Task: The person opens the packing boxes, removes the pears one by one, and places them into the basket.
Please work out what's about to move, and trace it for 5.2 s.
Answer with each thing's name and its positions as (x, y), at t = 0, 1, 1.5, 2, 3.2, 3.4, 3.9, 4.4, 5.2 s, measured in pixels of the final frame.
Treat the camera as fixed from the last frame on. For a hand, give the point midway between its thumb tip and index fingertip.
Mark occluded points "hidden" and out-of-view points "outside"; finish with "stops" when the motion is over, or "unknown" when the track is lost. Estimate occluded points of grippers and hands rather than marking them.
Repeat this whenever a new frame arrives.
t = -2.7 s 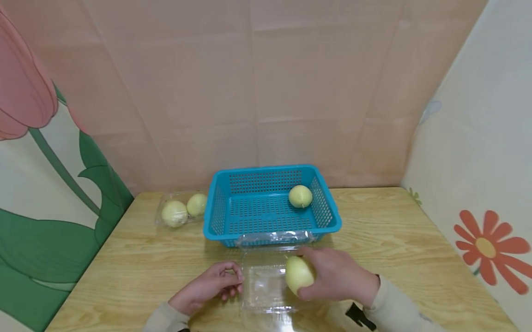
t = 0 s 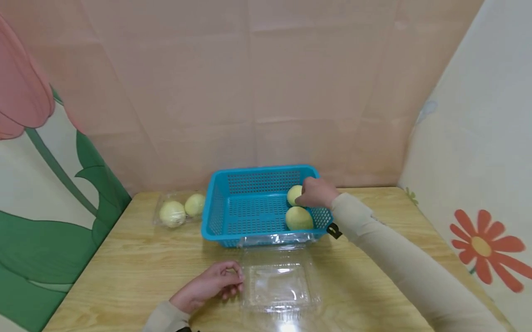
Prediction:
clear plastic clamshell box: (278, 276) (278, 276) (278, 276) (278, 275) (278, 275) (279, 275) (279, 275) (282, 275) (297, 278)
right hand: (314, 202) (306, 222) (307, 215) (307, 209) (309, 207) (314, 209) (331, 238) (331, 268) (340, 277)

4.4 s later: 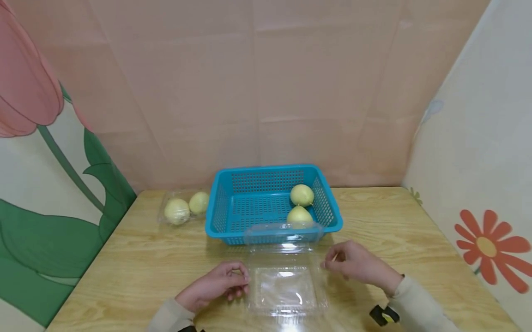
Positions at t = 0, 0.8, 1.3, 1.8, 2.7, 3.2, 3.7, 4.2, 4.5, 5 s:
clear plastic clamshell box: (285, 273) (300, 277) (331, 274) (360, 267) (378, 248) (371, 232) (372, 221) stops
clear plastic clamshell box: (185, 207) (185, 207) (185, 207) (185, 207) (185, 207) (185, 207) (185, 208) (183, 211) (180, 214) (177, 221)
yellow pear: (199, 203) (199, 203) (199, 203) (199, 203) (199, 203) (199, 203) (199, 203) (197, 206) (194, 209) (191, 218)
yellow pear: (177, 211) (177, 211) (177, 211) (177, 211) (177, 211) (177, 211) (177, 211) (174, 215) (170, 218) (165, 226)
left hand: (258, 282) (262, 283) (248, 273) (239, 269) (193, 236) (167, 223) (164, 220) (163, 220) (159, 224) (154, 231)
right hand: (334, 267) (343, 276) (373, 272) (400, 264) (421, 247) (410, 226) (412, 221) (419, 223) (422, 243) (405, 268)

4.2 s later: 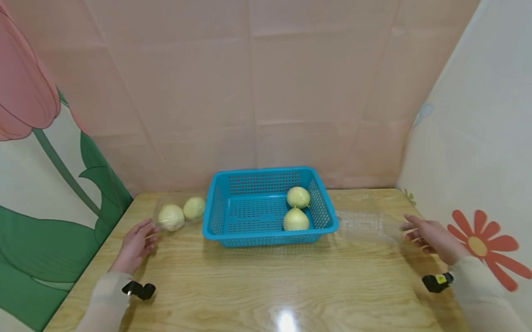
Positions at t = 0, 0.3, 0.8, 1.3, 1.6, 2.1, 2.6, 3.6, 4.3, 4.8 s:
clear plastic clamshell box: (180, 213) (178, 216) (175, 223) (172, 232) (172, 239) (173, 248) (179, 265) (231, 271) (272, 271) (279, 269)
yellow pear: (194, 208) (192, 211) (189, 220) (187, 229) (188, 238) (190, 249) (196, 266) (247, 269) (287, 264) (295, 263)
yellow pear: (171, 218) (168, 221) (163, 229) (160, 238) (159, 243) (160, 251) (165, 266) (215, 276) (258, 275) (262, 274)
left hand: (160, 223) (156, 226) (151, 234) (148, 242) (148, 246) (148, 253) (153, 268) (205, 284) (250, 288) (255, 293)
right hand: (412, 224) (416, 243) (399, 268) (377, 276) (372, 278) (366, 277) (361, 274) (344, 283) (305, 293) (271, 307)

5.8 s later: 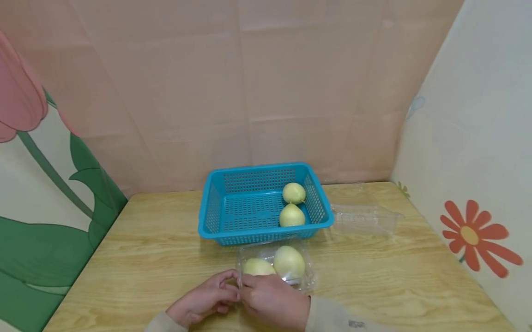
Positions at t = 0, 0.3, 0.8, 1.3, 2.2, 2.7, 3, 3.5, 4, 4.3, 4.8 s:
clear plastic clamshell box: (276, 267) (275, 268) (273, 270) (269, 272) (267, 275) (267, 269) stops
yellow pear: (289, 263) (288, 265) (288, 267) (285, 272) stops
yellow pear: (258, 270) (257, 271) (256, 272) (252, 286) stops
left hand: (250, 294) (249, 293) (249, 292) (244, 292) (242, 297) (244, 283) stops
right hand: (252, 298) (251, 297) (252, 298) (276, 295) (290, 269) (300, 266) (295, 275) (292, 277) (291, 281) (292, 281) (294, 278)

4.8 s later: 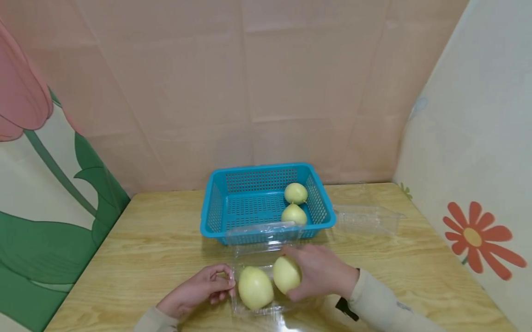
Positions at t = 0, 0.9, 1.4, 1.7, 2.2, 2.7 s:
yellow pear: (288, 275) (306, 261) (315, 245) (314, 228) (297, 200) (280, 188)
right hand: (295, 278) (315, 264) (323, 244) (322, 229) (305, 201) (286, 185)

